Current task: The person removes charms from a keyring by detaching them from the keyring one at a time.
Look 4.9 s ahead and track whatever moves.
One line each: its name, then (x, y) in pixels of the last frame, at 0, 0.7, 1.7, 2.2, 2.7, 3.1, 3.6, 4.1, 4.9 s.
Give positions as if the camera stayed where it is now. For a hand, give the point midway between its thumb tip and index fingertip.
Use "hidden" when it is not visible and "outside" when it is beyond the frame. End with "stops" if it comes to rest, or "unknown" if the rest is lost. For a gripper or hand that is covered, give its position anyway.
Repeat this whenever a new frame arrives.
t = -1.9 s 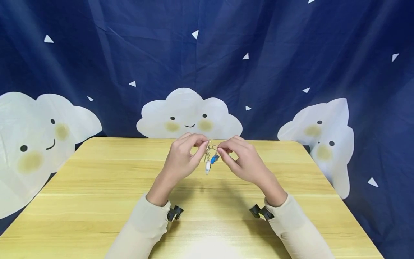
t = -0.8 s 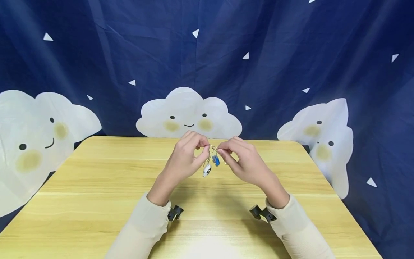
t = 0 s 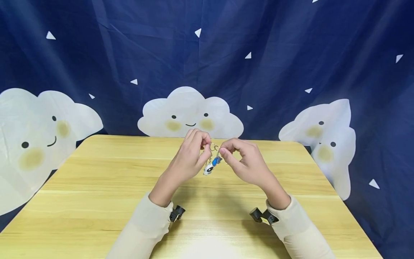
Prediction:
left hand: (206, 145) (207, 147) (211, 148) (215, 147) (217, 149) (216, 149) (215, 146) (218, 150) (219, 153)
right hand: (221, 153) (221, 157) (225, 154) (225, 150) (225, 149) (224, 147) (225, 145) stops

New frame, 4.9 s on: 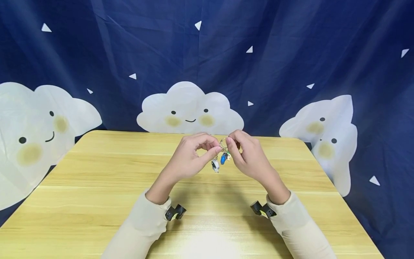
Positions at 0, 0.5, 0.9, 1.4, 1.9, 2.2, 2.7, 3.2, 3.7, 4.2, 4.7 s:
left hand: (219, 150) (218, 150) (213, 145) stops

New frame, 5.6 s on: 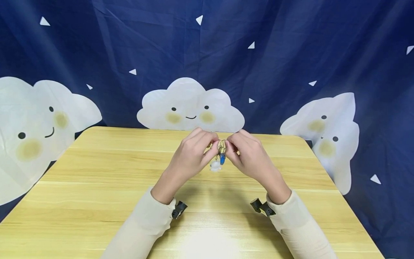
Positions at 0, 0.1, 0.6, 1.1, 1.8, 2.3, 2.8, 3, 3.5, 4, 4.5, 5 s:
gold keyring with key and white astronaut charm: (217, 154) (217, 154) (216, 153) (217, 154) (216, 154) (215, 153) (214, 153) (214, 153) (210, 151) (207, 149) (204, 148) (203, 148)
blue charm with small ring: (223, 158) (221, 158) (220, 158) (221, 159) (221, 158) (220, 158) (221, 159) (220, 158) (224, 158) (222, 158) (217, 161) (214, 158)
left hand: (215, 142) (214, 142) (212, 141) (214, 142) (214, 142) (212, 142) (212, 141) (212, 141) (208, 140) (204, 136) (199, 134) (200, 135)
right hand: (228, 145) (228, 146) (228, 146) (227, 145) (227, 145) (227, 145) (227, 145) (227, 145) (229, 145) (224, 146) (220, 152) (218, 151)

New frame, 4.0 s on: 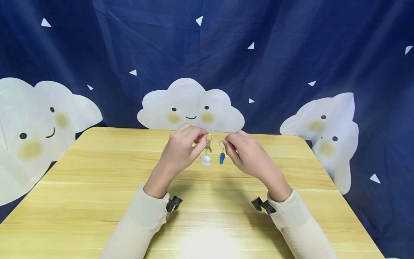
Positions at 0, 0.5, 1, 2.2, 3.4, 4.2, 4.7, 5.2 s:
blue charm with small ring: (222, 158) (217, 161) (214, 158) (209, 153) stops
right hand: (224, 145) (220, 152) (218, 151) (216, 146) (216, 142) (213, 139) (208, 142) (212, 138)

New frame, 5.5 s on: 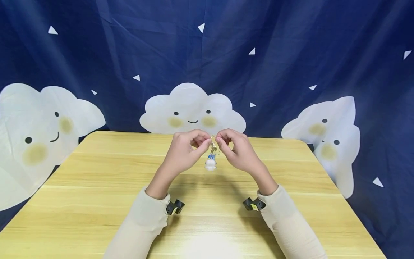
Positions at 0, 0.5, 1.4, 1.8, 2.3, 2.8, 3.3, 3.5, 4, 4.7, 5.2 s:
right hand: (216, 141) (219, 141) (219, 146) (216, 147) (217, 142) (213, 146) (213, 145) (212, 146) (214, 144) (212, 145) (208, 151)

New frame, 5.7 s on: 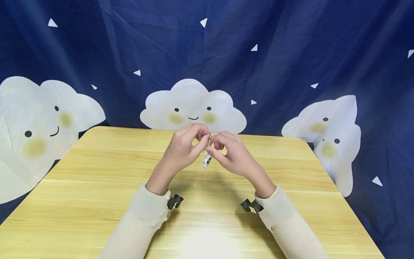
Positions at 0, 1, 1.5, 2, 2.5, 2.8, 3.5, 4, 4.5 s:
gold keyring with key and white astronaut charm: (208, 150) (211, 146) (214, 147) (216, 148) (221, 148) stops
left hand: (206, 135) (204, 131) (205, 134) (206, 136) (212, 137) stops
right hand: (209, 149) (214, 142) (217, 143) (221, 144) stops

